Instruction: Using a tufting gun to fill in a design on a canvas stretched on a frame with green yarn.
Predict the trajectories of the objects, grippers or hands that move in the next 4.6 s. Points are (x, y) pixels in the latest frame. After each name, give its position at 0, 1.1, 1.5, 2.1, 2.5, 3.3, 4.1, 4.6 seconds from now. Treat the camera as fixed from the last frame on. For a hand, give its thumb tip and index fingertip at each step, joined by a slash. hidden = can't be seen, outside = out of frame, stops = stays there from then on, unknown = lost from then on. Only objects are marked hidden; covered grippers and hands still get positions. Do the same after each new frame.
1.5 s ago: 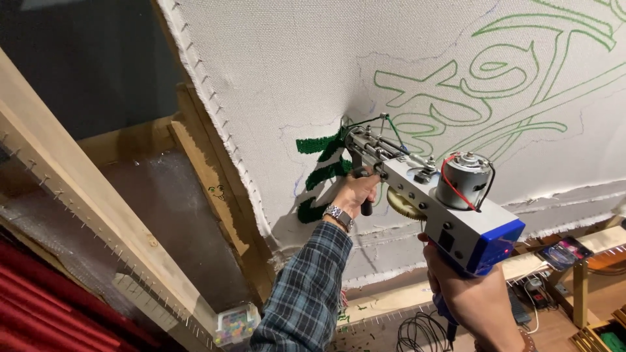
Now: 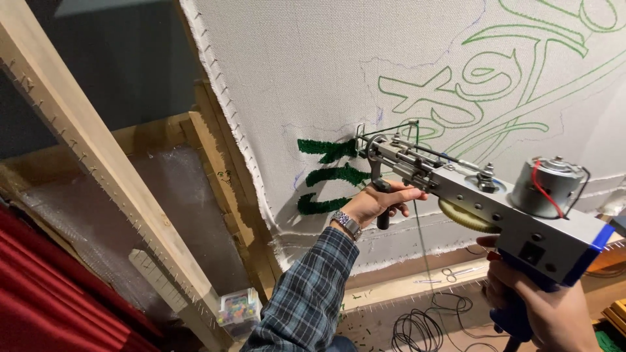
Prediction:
silver and blue tufting gun: (489, 208) (469, 217) (465, 216) (463, 218) (437, 199) (431, 189) (431, 186) (432, 178)
left hand: (418, 193)/(421, 198) (414, 210)/(415, 210) (413, 210)/(411, 211) (409, 208)/(410, 209) (389, 188)/(380, 190) (381, 178)/(373, 181) (382, 174)/(370, 179) (384, 163)/(374, 167)
right hand: (493, 264)/(480, 242) (471, 270)/(460, 255) (468, 268)/(456, 251) (464, 269)/(456, 251) (435, 252)/(433, 245) (424, 238)/(427, 226) (422, 232)/(421, 225) (421, 222)/(415, 220)

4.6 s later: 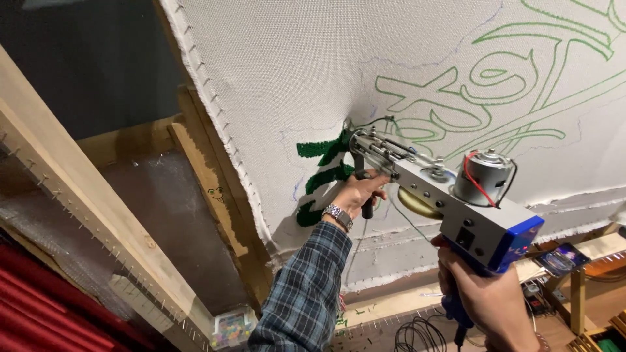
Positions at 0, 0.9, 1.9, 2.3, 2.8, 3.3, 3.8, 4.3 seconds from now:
silver and blue tufting gun: (447, 195) (508, 228) (530, 250) (511, 251) (495, 244) (457, 219) (451, 213) (453, 209)
left hand: (390, 175)/(379, 178) (429, 211)/(422, 212) (446, 231)/(449, 236) (440, 239)/(444, 236) (430, 236)/(430, 230) (404, 207)/(397, 209) (396, 200)/(387, 210) (399, 193)/(385, 194)
right hand: (439, 251)/(431, 246) (515, 291)/(496, 269) (540, 318)/(515, 289) (525, 317)/(503, 294) (504, 305)/(486, 284) (463, 286)/(454, 266) (451, 272)/(444, 266) (454, 265)/(445, 254)

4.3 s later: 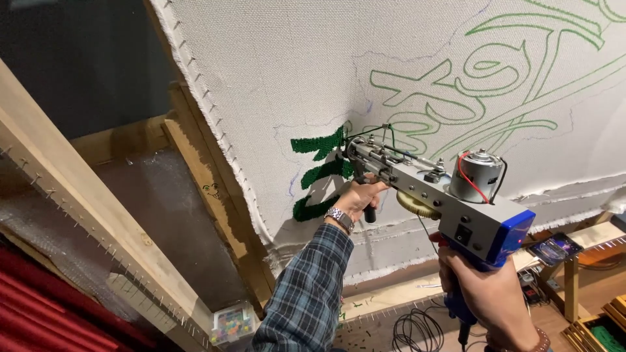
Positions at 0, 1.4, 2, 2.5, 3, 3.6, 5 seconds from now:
silver and blue tufting gun: (443, 197) (511, 239) (500, 242) (488, 236) (457, 213) (440, 208) (437, 200)
left hand: (392, 183)/(378, 185) (430, 221)/(413, 227) (430, 227)/(410, 230) (422, 224)/(406, 226) (402, 202)/(384, 206) (385, 196)/(371, 202) (378, 186)/(366, 187)
right hand: (443, 249)/(434, 239) (518, 302)/(497, 282) (510, 305)/(492, 285) (499, 297)/(481, 280) (463, 277)/(451, 258) (440, 265)/(430, 252) (433, 255)/(428, 242)

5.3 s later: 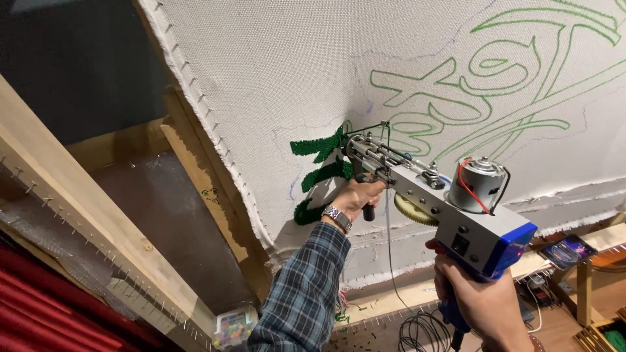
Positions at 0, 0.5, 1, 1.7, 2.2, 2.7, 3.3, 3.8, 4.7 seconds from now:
silver and blue tufting gun: (442, 202) (444, 195) (456, 204) (546, 251) (556, 277) (461, 271) (428, 336) (412, 317) (387, 288)
left hand: (385, 186)/(374, 185) (388, 178)/(370, 189) (392, 182)/(379, 180) (441, 218)/(439, 229) (445, 236)/(444, 241) (378, 268)/(375, 276) (366, 344)/(363, 336) (372, 351)/outside (348, 319)/(353, 330)
right hand: (439, 257)/(429, 247) (441, 252)/(432, 244) (449, 259)/(438, 245) (541, 309)/(514, 282) (543, 327)/(519, 309) (504, 306)/(503, 304) outside/(463, 334) (445, 351)/(447, 336) (401, 311)/(410, 300)

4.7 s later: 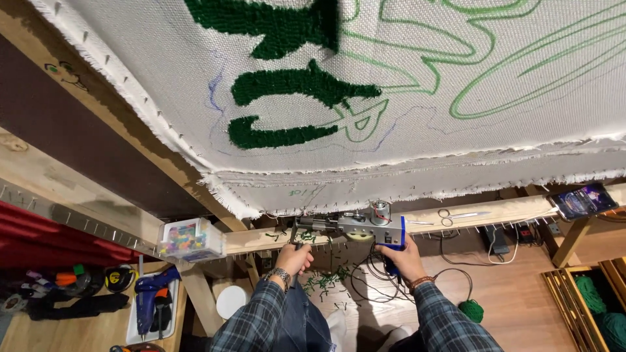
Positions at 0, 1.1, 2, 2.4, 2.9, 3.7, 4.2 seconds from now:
silver and blue tufting gun: (357, 229) (348, 231) (349, 238) stops
small metal scissors: (449, 217) (449, 217) (449, 217) (464, 212) (587, 116) (402, 21) (396, 15)
left hand: (310, 250)/(313, 261) (301, 253)/(299, 267) (308, 256)/(304, 258) (329, 219)/(319, 225) (339, 83)/(325, 23) outside outside
right hand: (370, 252)/(383, 241) (370, 246)/(390, 229) (458, 226)/(454, 216) (472, 233)/(475, 228) (556, 111)/(492, 145) outside outside

